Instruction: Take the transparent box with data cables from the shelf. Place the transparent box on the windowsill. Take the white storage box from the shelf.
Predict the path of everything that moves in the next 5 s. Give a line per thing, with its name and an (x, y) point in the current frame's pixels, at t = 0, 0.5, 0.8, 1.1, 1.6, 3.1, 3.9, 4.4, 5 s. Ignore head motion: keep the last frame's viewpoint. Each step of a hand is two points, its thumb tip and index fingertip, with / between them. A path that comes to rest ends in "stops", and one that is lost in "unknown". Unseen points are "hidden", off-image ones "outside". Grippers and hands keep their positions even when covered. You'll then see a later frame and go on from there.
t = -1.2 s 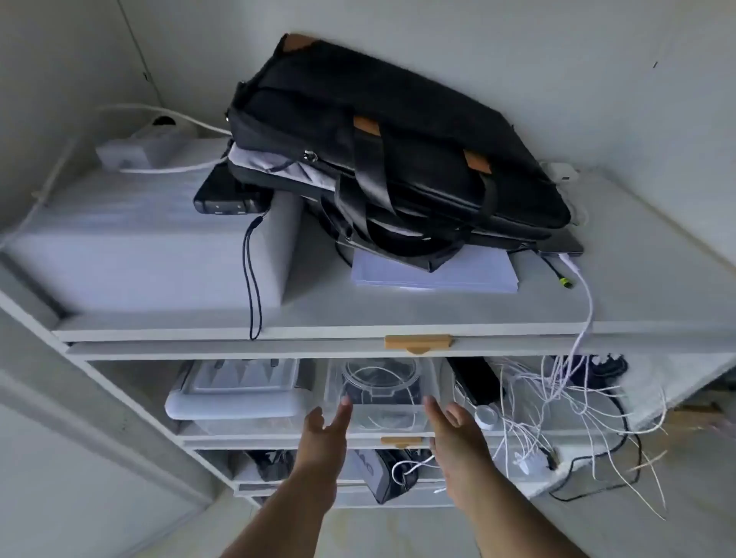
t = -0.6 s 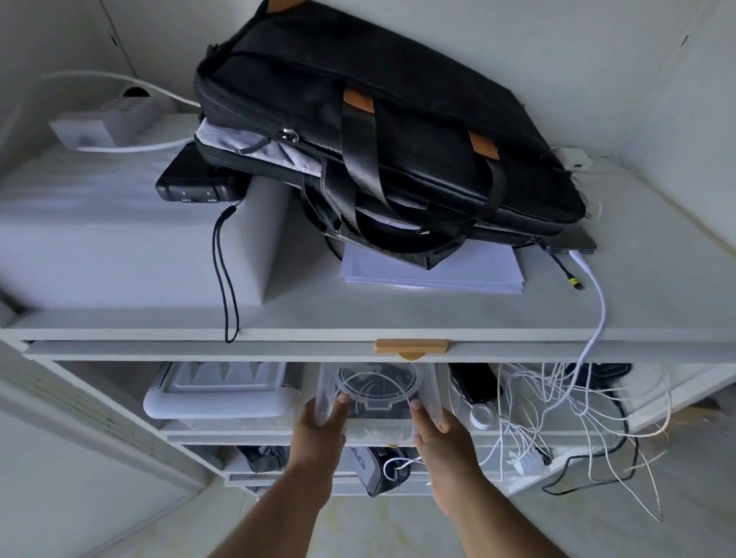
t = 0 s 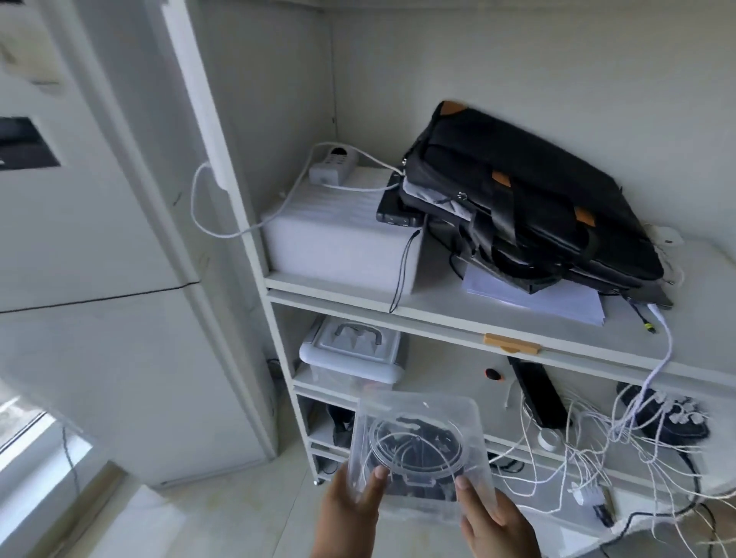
transparent box with data cables: (419, 453) outside outside outside outside outside stops
left hand: (390, 471)/(379, 477) outside outside outside outside outside outside (197, 399)/(208, 389) (295, 353)/(287, 355)
right hand: (441, 504)/(452, 502) outside outside outside outside outside outside/(29, 382) (276, 437)/(321, 425) (368, 389)/(396, 395)

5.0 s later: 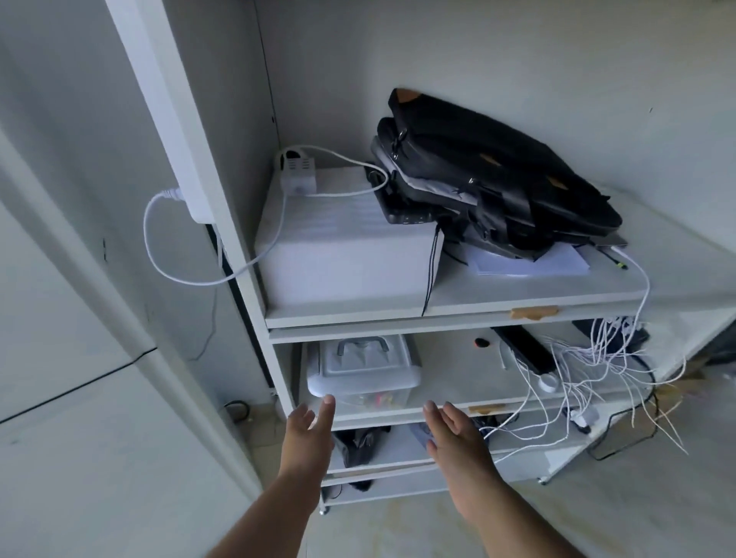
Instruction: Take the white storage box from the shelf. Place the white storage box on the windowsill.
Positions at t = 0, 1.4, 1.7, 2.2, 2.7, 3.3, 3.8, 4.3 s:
white storage box with grey handle: (363, 368) (372, 376) (373, 404) outside outside outside outside outside
left hand: (329, 391)/(307, 396) (343, 378)/(321, 389) (343, 424)/(317, 436) outside outside outside outside outside
right hand: (426, 400)/(440, 396) (405, 374)/(416, 384) (410, 417)/(423, 422) outside/(313, 545) outside outside outside outside

